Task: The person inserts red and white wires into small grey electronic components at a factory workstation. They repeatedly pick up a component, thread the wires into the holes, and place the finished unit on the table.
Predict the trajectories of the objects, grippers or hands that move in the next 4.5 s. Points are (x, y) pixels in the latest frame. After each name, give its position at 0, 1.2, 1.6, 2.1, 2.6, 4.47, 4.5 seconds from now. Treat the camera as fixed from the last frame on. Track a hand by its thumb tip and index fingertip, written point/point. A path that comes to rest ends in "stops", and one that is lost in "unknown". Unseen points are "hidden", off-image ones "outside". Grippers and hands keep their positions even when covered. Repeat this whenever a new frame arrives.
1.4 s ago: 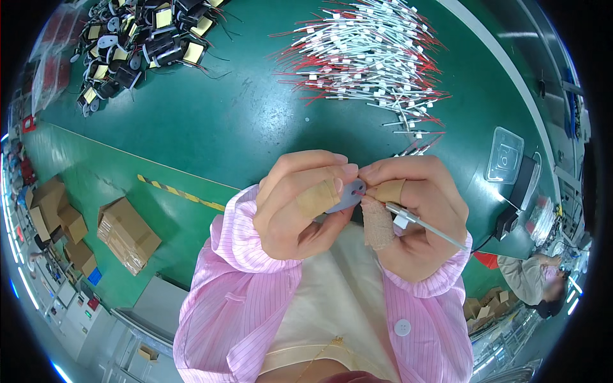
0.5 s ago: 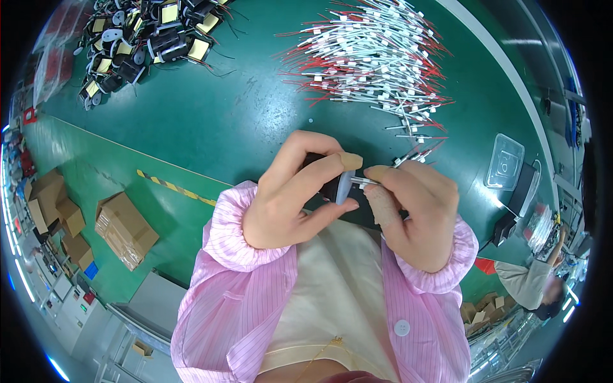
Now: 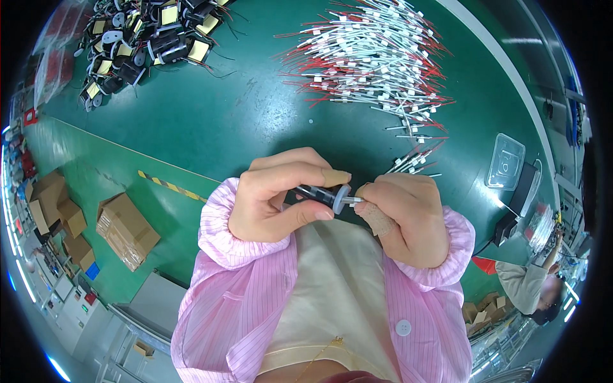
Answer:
black component with grey end cap: (170, 47) (177, 50) (174, 76) (189, 167) (331, 197) (340, 186) (338, 181)
red and white wire with connector: hidden hidden hidden (414, 166) (392, 191) (438, 186) (441, 184)
left hand: (330, 220)/(336, 178) (176, 62)/(162, 39) (184, 88)/(159, 66) (140, 174)/(183, 116) (357, 213)/(361, 199) (347, 203)/(351, 167) (346, 200)/(346, 162)
right hand: (353, 210)/(365, 201) (429, 154)/(423, 143) (407, 173)/(400, 163) (405, 172)/(404, 153) (391, 193)/(385, 180) (398, 192)/(402, 187) (403, 189)/(407, 183)

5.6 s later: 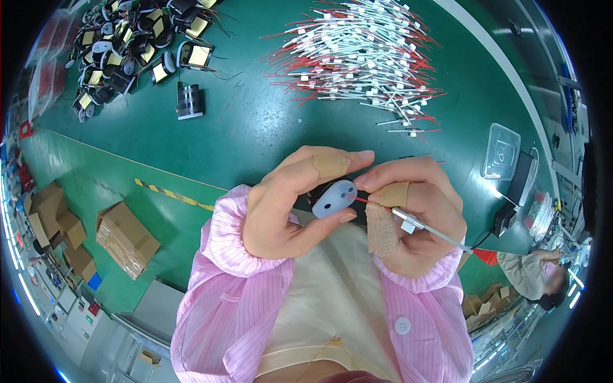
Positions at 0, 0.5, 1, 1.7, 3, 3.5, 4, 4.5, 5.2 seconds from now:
black component with grey end cap: (332, 197) (330, 193) (330, 191) (331, 190) (321, 194) (332, 179) (492, 15) stops
red and white wire with connector: (410, 219) (405, 219) (397, 218) (376, 216) (351, 194) (354, 177) hidden hidden hidden
black component with grey end cap: (190, 101) (190, 101) (190, 101) (190, 101) (190, 101) (190, 101) (191, 98) (210, 174) (293, 152)
red and white wire with connector: hidden hidden hidden hidden hidden hidden hidden (409, 124) (445, 132)
left hand: (342, 211)/(340, 160) (343, 209)/(340, 154) (339, 204)/(341, 152) (336, 202)/(349, 154) (329, 209)/(339, 174) (339, 206)/(335, 152) (197, 111)/(179, 90) (207, 223)/(184, 145) (275, 148)/(305, 111)
right hand: (363, 207)/(372, 197) (360, 204)/(372, 196) (357, 198)/(368, 192) (346, 195)/(361, 186) (351, 208)/(357, 196) (354, 188)/(361, 183) (515, 97)/(501, 59) (416, 137)/(416, 128) (445, 142)/(442, 124)

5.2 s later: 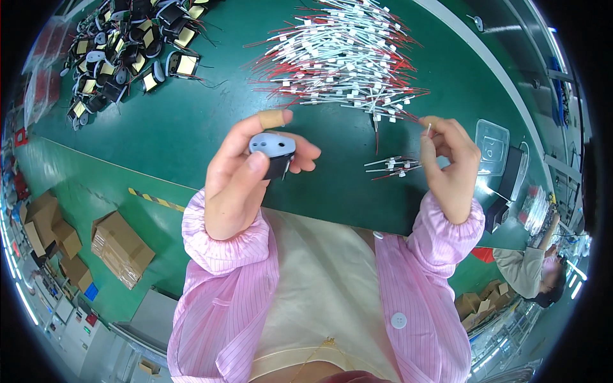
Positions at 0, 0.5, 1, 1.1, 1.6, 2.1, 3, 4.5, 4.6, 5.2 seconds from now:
black component with grey end cap: (273, 154) (313, 186) (317, 181) (316, 181) (305, 172) (317, 169) (288, 152) (313, 200) stops
red and white wire with connector: (428, 130) (364, 179) (374, 189) (374, 186) (379, 189) (411, 164) (411, 148) (377, 218) stops
left hand: (256, 151)/(285, 115) (336, 199)/(338, 192) (321, 207)/(335, 202) (321, 207)/(335, 202) (320, 198)/(330, 191) (326, 197)/(334, 135) (309, 160)/(308, 129) (332, 203)/(323, 165) (332, 204)/(322, 165) (331, 206)/(324, 170)
right hand: (429, 140)/(425, 122) (367, 183)/(364, 172) (374, 189)/(374, 181) (377, 191)/(378, 174) (339, 200)/(343, 189) (369, 175)/(375, 167) (377, 155)/(378, 143) (339, 209)/(350, 197) stops

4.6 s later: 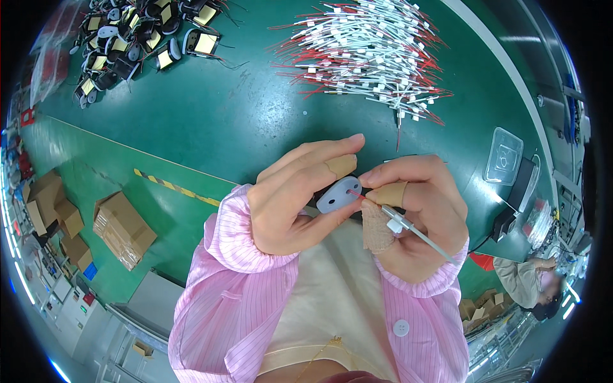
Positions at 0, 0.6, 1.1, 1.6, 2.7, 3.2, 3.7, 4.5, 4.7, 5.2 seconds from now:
black component with grey end cap: (337, 195) (335, 198) (334, 199) (329, 199) (322, 185) (320, 174) (333, 159) (512, 61) (532, 50) (532, 50)
red and white wire with connector: (399, 219) (397, 221) (398, 224) (396, 222) (358, 180) (353, 177) (367, 163) hidden hidden hidden
black component with grey end cap: (202, 43) (202, 43) (202, 43) (202, 43) (202, 43) (202, 43) (202, 43) (204, 71) (197, 95) (275, 154)
left hand: (352, 199)/(348, 159) (351, 201)/(350, 163) (354, 202)/(352, 165) (353, 202)/(354, 162) (348, 209)/(347, 160) (339, 197)/(337, 158) (336, 182)/(330, 127) (191, 66)/(186, 50) (199, 86)/(192, 72) (280, 157)/(284, 154)
right hand: (361, 206)/(376, 195) (363, 205)/(374, 197) (364, 208)/(373, 198) (363, 206)/(375, 197) (367, 186)/(368, 168) (356, 188)/(363, 178) (372, 167)/(377, 158) (416, 159)/(417, 152) (416, 160)/(416, 151) (412, 162)/(410, 148)

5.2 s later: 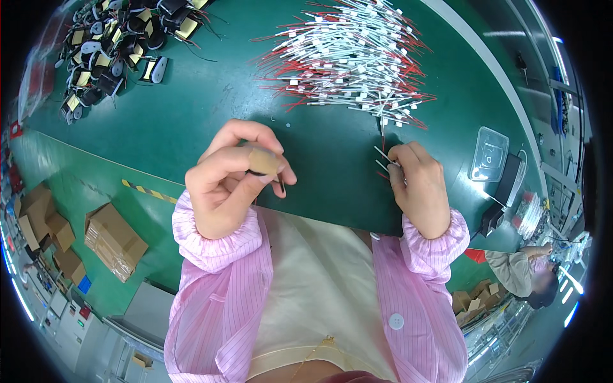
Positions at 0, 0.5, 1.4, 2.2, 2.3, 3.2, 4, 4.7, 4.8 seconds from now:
black component with grey end cap: (261, 169) (287, 161) (302, 174) (304, 169) (304, 181) (321, 198) (323, 200) stops
red and white wire with connector: (391, 161) (382, 198) (385, 212) (410, 193) (413, 186) (407, 212) (397, 219) stops
left hand: (265, 172)/(270, 170) (311, 194)/(312, 193) (318, 211)/(323, 207) (316, 194)/(336, 179) (307, 186)/(324, 151) (332, 199)/(305, 144) (331, 198)/(303, 138) (317, 201)/(300, 126) (318, 203)/(302, 127)
right hand: (396, 167)/(394, 153) (381, 209)/(384, 189) (357, 238)/(367, 199) (358, 201)/(365, 194) (361, 196)/(369, 186) (347, 205)/(356, 200) (346, 200)/(354, 196) (347, 196)/(357, 193) (349, 196)/(359, 192)

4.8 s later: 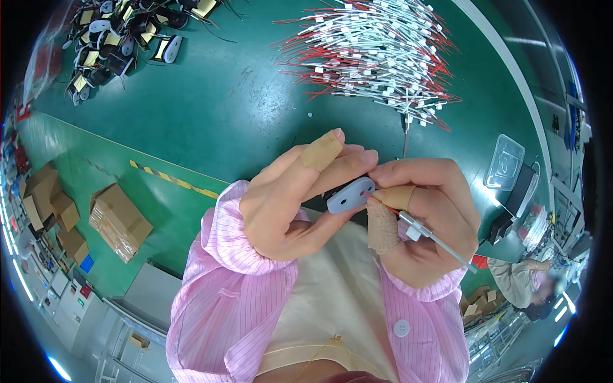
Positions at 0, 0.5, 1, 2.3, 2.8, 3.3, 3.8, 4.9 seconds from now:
black component with grey end cap: (349, 194) (344, 191) (336, 196) (344, 175) (364, 176) (516, 28) hidden (525, 50)
red and white wire with connector: (418, 227) (403, 210) (370, 192) (364, 174) (376, 173) hidden hidden hidden
black component with grey end cap: (166, 50) (166, 50) (166, 50) (166, 50) (166, 50) (167, 46) (193, 94) (349, 197)
red and white wire with connector: hidden hidden hidden hidden hidden hidden (418, 177) (406, 208)
left hand: (337, 199)/(334, 119) (339, 194)/(338, 128) (340, 182)/(349, 156) (346, 193)/(351, 157) (361, 190)/(367, 154) (172, 67)/(181, 30) (192, 111)/(186, 72) (366, 215)/(363, 208)
right hand: (372, 195)/(386, 194) (362, 201)/(381, 181) (372, 200)/(379, 190) (368, 183)/(376, 176) (374, 179)/(380, 175) (528, 50)/(501, 26) (428, 186)/(429, 179) (421, 208)/(422, 197)

